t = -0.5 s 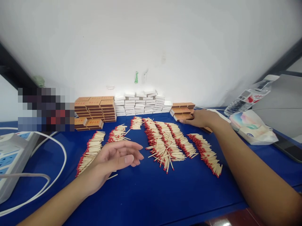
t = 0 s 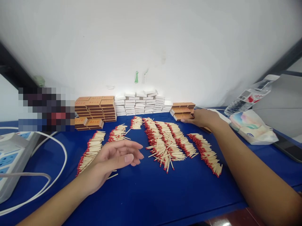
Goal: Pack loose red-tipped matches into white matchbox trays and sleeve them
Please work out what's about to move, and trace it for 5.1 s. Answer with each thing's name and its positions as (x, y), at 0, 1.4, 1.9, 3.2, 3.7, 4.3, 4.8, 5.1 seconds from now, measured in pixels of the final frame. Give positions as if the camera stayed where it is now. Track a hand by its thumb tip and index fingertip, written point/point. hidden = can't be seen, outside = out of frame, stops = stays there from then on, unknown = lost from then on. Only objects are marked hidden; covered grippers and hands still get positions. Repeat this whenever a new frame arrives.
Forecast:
orange matchbox sleeve: (208, 130) hidden hidden hidden (205, 115) (173, 117) (204, 123) (176, 112)
white matchbox tray: hidden hidden (151, 94) (131, 147) (134, 149) (135, 151) (137, 152) (135, 148)
left hand: (133, 155)/(141, 148) (128, 142)/(130, 134) (124, 140)/(127, 136) (127, 153)/(130, 141) (129, 155)/(131, 144) (130, 156)/(133, 147) (132, 158)/(134, 148) (130, 154)/(132, 144)
right hand: (181, 120)/(193, 120) (179, 104)/(179, 107) (149, 93)/(150, 95) (163, 119)/(163, 122) (201, 122)/(206, 120) (173, 124)/(169, 117) (205, 128)/(205, 124) (177, 119)/(177, 113)

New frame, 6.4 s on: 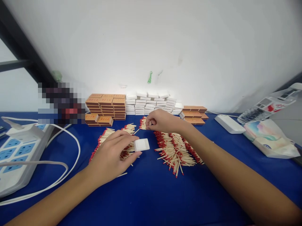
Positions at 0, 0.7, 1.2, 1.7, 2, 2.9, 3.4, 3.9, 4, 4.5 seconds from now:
white matchbox tray: (142, 145) (141, 143) (138, 138) (134, 137) (138, 136) (140, 140) (135, 135) stops
left hand: (139, 151)/(141, 140) (138, 149)/(139, 138) (136, 145)/(135, 134) (135, 142)/(132, 131) (135, 143)/(134, 131) (137, 147)/(136, 135) (133, 141)/(131, 130) stops
right hand: (149, 127)/(149, 129) (147, 128)/(147, 130) (148, 129)/(149, 130) (141, 134)/(141, 137) (142, 128)/(146, 131) (147, 129)/(147, 131) (150, 128)/(150, 130) (150, 131)/(150, 133) (150, 128)/(151, 130) (142, 136)/(140, 138)

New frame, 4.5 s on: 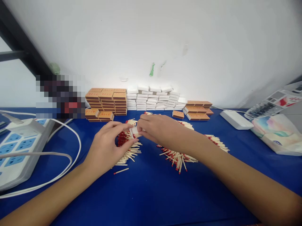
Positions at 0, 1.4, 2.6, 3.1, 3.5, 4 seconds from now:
white matchbox tray: (134, 132) (134, 128) (132, 128) (134, 128) (132, 126) (132, 127)
left hand: (136, 138)/(133, 127) (132, 134)/(129, 125) (132, 133)/(128, 124) (133, 135)/(130, 124) (130, 132)/(126, 123) (130, 133)/(127, 124)
right hand: (143, 131)/(142, 133) (142, 123)/(142, 125) (147, 122)/(149, 123) (141, 121)/(142, 123) (149, 123)/(149, 125) (149, 125)/(149, 127)

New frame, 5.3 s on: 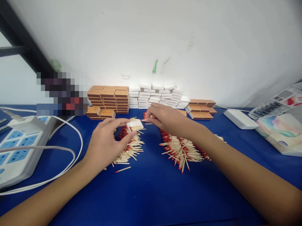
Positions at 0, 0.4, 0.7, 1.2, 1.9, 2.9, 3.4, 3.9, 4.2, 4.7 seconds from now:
right hand: (147, 119)/(149, 122) (141, 125)/(141, 125) (151, 122)/(153, 123) (150, 120)/(152, 122) (152, 120)/(151, 122) (150, 121)/(152, 124) (151, 123)/(152, 126) (150, 124)/(150, 126) (151, 122)/(151, 124) (143, 123)/(142, 127)

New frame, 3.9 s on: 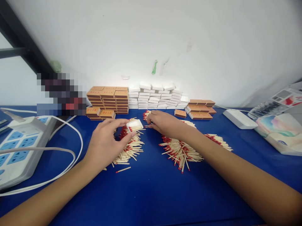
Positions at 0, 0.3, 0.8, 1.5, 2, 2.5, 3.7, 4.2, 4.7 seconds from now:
right hand: (150, 125)/(150, 126) (151, 122)/(151, 124) (143, 123)/(142, 127) (151, 118)/(152, 120) (154, 123)/(155, 125) (153, 124)/(155, 126) (146, 119)/(148, 121) (152, 123)/(152, 123) (150, 123)/(149, 126)

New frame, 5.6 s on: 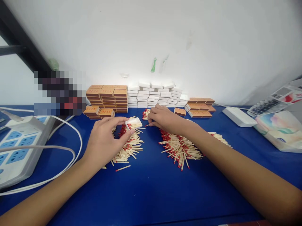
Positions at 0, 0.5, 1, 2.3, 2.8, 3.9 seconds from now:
right hand: (150, 123)/(151, 125) (144, 120)/(146, 122) (144, 117)/(144, 121) (152, 122)/(154, 125) (148, 124)/(150, 126) (147, 117)/(148, 120)

